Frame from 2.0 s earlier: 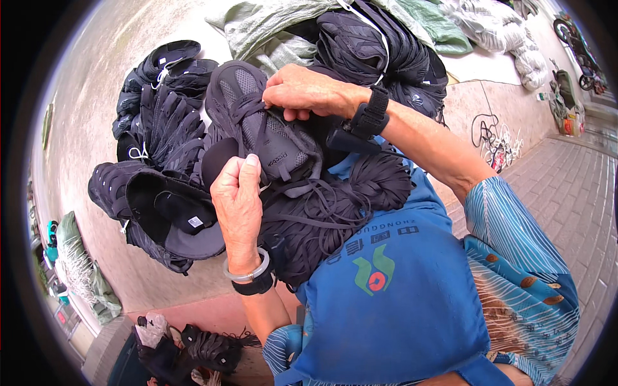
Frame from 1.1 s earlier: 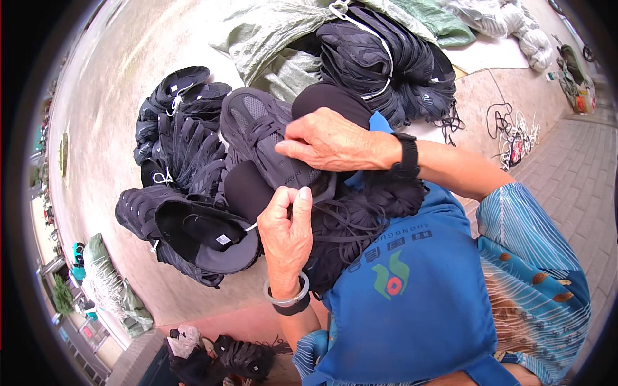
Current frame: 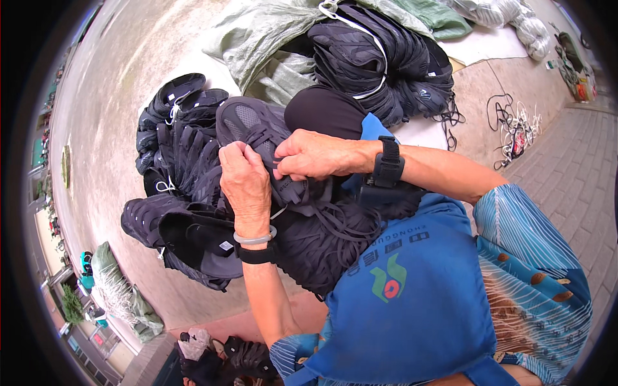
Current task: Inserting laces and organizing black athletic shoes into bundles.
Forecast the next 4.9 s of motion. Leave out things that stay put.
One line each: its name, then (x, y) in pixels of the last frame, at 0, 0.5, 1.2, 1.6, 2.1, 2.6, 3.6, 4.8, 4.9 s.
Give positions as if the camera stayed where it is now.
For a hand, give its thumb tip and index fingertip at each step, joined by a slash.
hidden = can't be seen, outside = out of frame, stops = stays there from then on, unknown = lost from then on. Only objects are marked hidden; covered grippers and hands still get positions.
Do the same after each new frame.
dark gray mesh shoe upper: (268, 152) (268, 154) (263, 154) (268, 161) (273, 156) (264, 172) (273, 155) stops
dark gray flat shoelace: (261, 139) (260, 146) (258, 145) (257, 148) (263, 143) (253, 159) (263, 141) stops
left hand: (248, 148)/(243, 147) (251, 161)/(246, 169) (283, 201)/(299, 213) (201, 276)/(220, 289) outside/(185, 384) (180, 329)/(167, 313) (230, 179)/(227, 179) (242, 164)/(246, 162) (243, 163)/(247, 162)
right hand: (278, 174)/(290, 178) (291, 171)/(295, 182) (286, 179)/(292, 192) (294, 130)/(299, 144) (364, 52)/(365, 60) (328, 121)/(321, 113) (344, 167)/(343, 160) (288, 124)/(290, 122) (289, 126)/(290, 124)

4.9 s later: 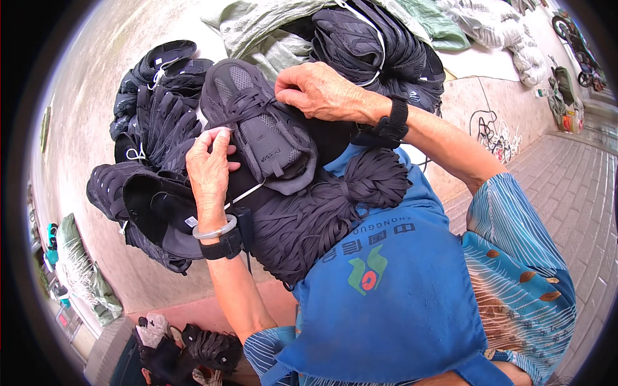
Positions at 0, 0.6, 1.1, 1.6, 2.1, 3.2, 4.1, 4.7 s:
dark gray flat shoelace: (250, 106) (248, 107) (248, 108) (246, 106) (246, 108) (237, 113) (252, 108) (253, 108)
left hand: (225, 130)/(229, 131) (226, 130)/(227, 129) (228, 130)/(231, 132) (222, 134)/(218, 131) (240, 142)/(222, 126) (231, 135)/(226, 134) (266, 181)/(288, 181) (335, 233)/(339, 233)
right hand: (284, 95)/(284, 95) (278, 97)/(281, 97) (273, 97)/(280, 96) (271, 105)/(272, 96) (276, 123)/(288, 109) (255, 140)/(254, 131) (328, 218)/(316, 218) (357, 191)/(353, 212)

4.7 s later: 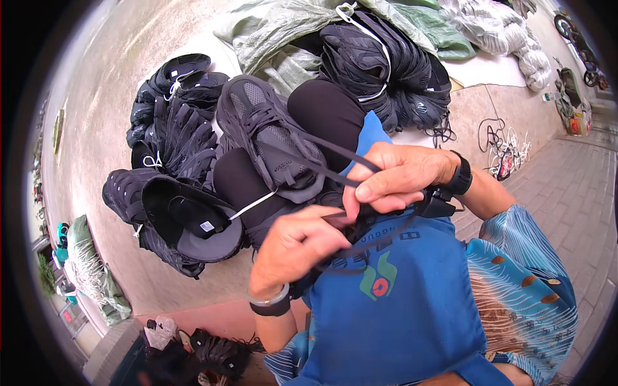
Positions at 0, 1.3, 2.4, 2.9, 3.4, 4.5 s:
left hand: (339, 238)/(344, 239) (289, 187)/(306, 200) (248, 130)/(252, 135) (245, 136)/(251, 145) (272, 157)/(276, 166) (138, 346)/(136, 342)
right hand: (358, 198)/(356, 218) (286, 113)/(298, 112) (282, 155)/(286, 164) (302, 156)/(310, 167) (287, 219)/(292, 209) (358, 73)/(360, 83)

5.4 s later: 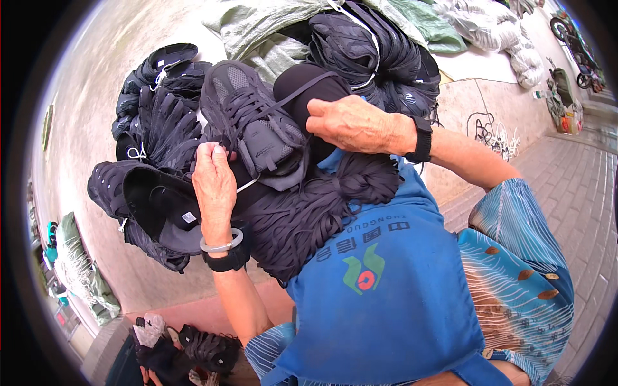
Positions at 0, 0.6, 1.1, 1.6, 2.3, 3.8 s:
left hand: (219, 145)/(220, 149) (220, 155)/(221, 156) (221, 141)/(221, 143) (222, 133)/(228, 135) (224, 130)/(227, 129) (238, 145)/(223, 137)
right hand: (324, 136)/(324, 129) (325, 137)/(325, 130) (311, 127)/(307, 119) (282, 103)/(287, 98) (275, 107)/(283, 106) (280, 127)/(271, 116)

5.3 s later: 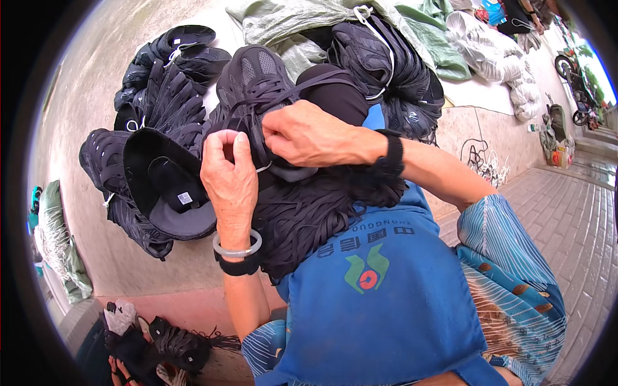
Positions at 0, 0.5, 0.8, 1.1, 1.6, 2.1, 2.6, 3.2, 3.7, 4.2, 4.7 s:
dark gray mesh shoe upper: (261, 109) (283, 106) (274, 110) (282, 107) (273, 110) (266, 115) (269, 111) (274, 112) (275, 110) (271, 111) (277, 106)
dark gray flat shoelace: (261, 96) (278, 93) (272, 96) (279, 92) (269, 95) (260, 100) (268, 97) (270, 97) (272, 96) (268, 98) (274, 95)
left hand: (241, 133)/(238, 139) (336, 182)/(343, 192) (451, 254)/(447, 241) (340, 184)/(346, 193) (275, 145)/(291, 151) (270, 151)/(288, 161) (336, 184)/(342, 199) (255, 113)/(251, 103) (260, 103)/(261, 111) (239, 122)/(235, 124) (248, 144)/(265, 153)
right hand: (277, 132)/(280, 129) (344, 165)/(348, 184) (299, 136)/(292, 158) (357, 174)/(356, 192) (310, 120)/(312, 114) (285, 112)/(288, 116) (298, 137)/(309, 161) (299, 135)/(299, 145) (294, 139)/(295, 150) (310, 149)/(314, 165) (285, 210)/(289, 202)

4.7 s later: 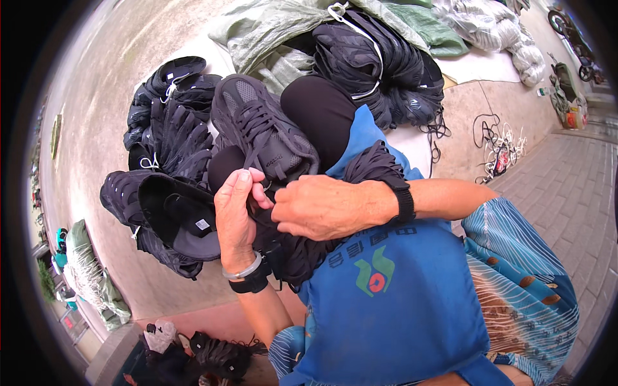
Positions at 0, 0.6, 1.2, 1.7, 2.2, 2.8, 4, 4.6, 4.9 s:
dark gray mesh shoe upper: (262, 130) (257, 133) (264, 125) (268, 119) (262, 120) (254, 117) (264, 132) stops
left hand: (242, 171)/(261, 176) (288, 198)/(301, 213) (279, 215)/(297, 231) (288, 228)/(304, 249) (301, 248)/(320, 252) (166, 354)/(140, 344) (157, 280)/(157, 262) (247, 161)/(242, 155) (252, 158)/(248, 154)
right hand: (286, 226)/(289, 217) (291, 180)/(293, 179) (258, 193)/(274, 199) (263, 188)/(265, 202) (290, 197)/(281, 190) outside (280, 159)/(295, 169) (284, 165)/(303, 178) (282, 166)/(304, 178)

